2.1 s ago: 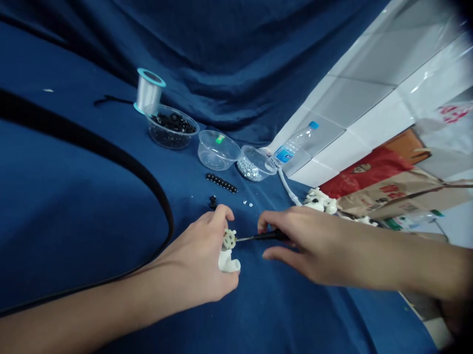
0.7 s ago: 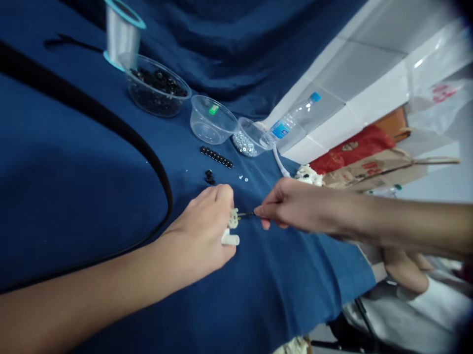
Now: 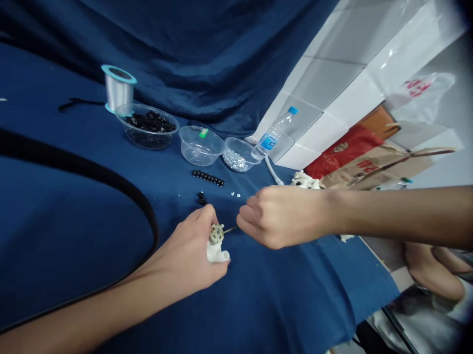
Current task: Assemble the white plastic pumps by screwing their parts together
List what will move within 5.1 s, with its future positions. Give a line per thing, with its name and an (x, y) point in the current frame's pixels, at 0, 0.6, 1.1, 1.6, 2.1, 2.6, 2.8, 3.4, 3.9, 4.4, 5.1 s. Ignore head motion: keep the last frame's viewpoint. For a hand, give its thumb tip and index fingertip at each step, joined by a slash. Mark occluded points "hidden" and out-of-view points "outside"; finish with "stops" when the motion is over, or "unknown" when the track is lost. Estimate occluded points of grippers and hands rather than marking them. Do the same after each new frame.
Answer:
white plastic pump with motor: (216, 245) (219, 246) (212, 245) (210, 221) (219, 223) (216, 223) (219, 219) (213, 226) stops
black-handled screwdriver: (236, 228) (239, 226) (231, 229) (273, 200) (265, 215) (268, 220) (270, 218) (276, 218) (270, 216) (272, 209) (269, 208)
left hand: (222, 253)/(219, 230) (217, 251)/(218, 232) (224, 252)/(218, 229) (226, 204)/(213, 206) (241, 214)/(220, 219) (242, 208)/(217, 218) (247, 207)/(220, 218) (236, 214)/(216, 220) (239, 214)/(217, 222) (237, 202)/(217, 218) (232, 200)/(219, 216)
right hand: (250, 221)/(252, 226) (241, 227)/(251, 234) (235, 228)/(255, 241) (242, 225)/(267, 212) (234, 233)/(262, 227) (233, 232)/(261, 232) (234, 231)/(260, 231) (235, 229)/(264, 230) (236, 232)/(260, 229) (243, 219)/(260, 223) (240, 221)/(257, 223)

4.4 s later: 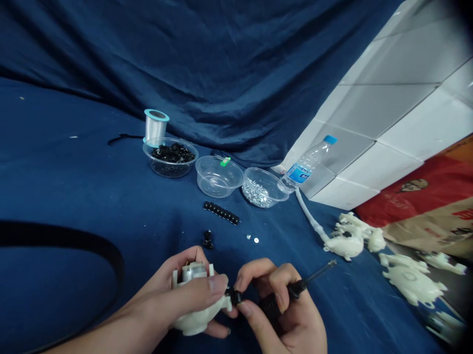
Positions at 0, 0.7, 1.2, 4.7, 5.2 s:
white plastic pump with motor: (197, 302) (198, 301) (204, 298) (233, 297) (238, 298)
black-handled screwdriver: (296, 288) (290, 283) (288, 278) (272, 273) (274, 270)
right hand: (248, 293)/(275, 310) (244, 295)/(271, 305) (243, 297)/(274, 301) (221, 333)/(242, 267) (232, 341)/(242, 272)

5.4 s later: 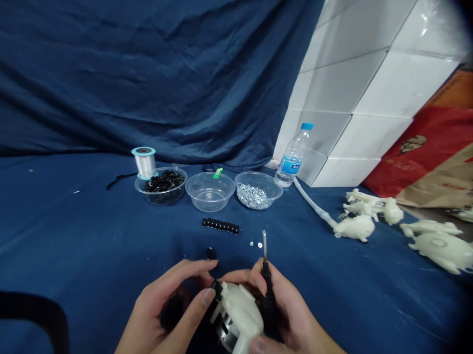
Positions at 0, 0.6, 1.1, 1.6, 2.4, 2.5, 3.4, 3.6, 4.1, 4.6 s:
white plastic pump with motor: (238, 317) (240, 316) (240, 318) (238, 317) (239, 318) (238, 320) (243, 335) (244, 336) (247, 344) (235, 347)
black-handled screwdriver: (267, 275) (268, 278) (269, 278) (268, 277) (266, 276) (266, 276) (262, 283) (262, 283) (260, 289) (258, 285)
left hand: (213, 286)/(220, 271) (212, 291)/(222, 284) (208, 290)/(214, 286) (209, 298)/(222, 290) (214, 289)/(218, 284) (214, 290)/(215, 286) (203, 300)/(235, 300) (203, 305)/(234, 304) (207, 321)/(228, 316) (210, 305)/(228, 310)
right hand: (245, 352)/(245, 295) outside/(232, 281) outside/(232, 281) outside/(234, 281) outside/(232, 282) outside/(229, 280) outside/(245, 313) outside/(243, 312) outside/(240, 306) (251, 328)/(253, 313)

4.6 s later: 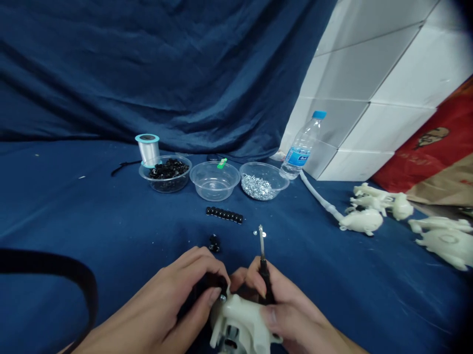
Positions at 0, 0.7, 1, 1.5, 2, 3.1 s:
white plastic pump with motor: (241, 326) (239, 340) (240, 345) stops
black-handled screwdriver: (265, 270) (283, 273) (291, 282) (288, 275) (291, 278) (296, 282)
left hand: (215, 287)/(233, 293) (221, 305)/(239, 309) (228, 312)/(252, 304) (227, 318)/(255, 314) (227, 318)/(258, 313) (228, 320)/(251, 296)
right hand: (257, 310)/(259, 297) (245, 321)/(265, 306) (243, 332)/(270, 314) (247, 316)/(271, 308) (245, 326)/(276, 315) (247, 318)/(280, 312)

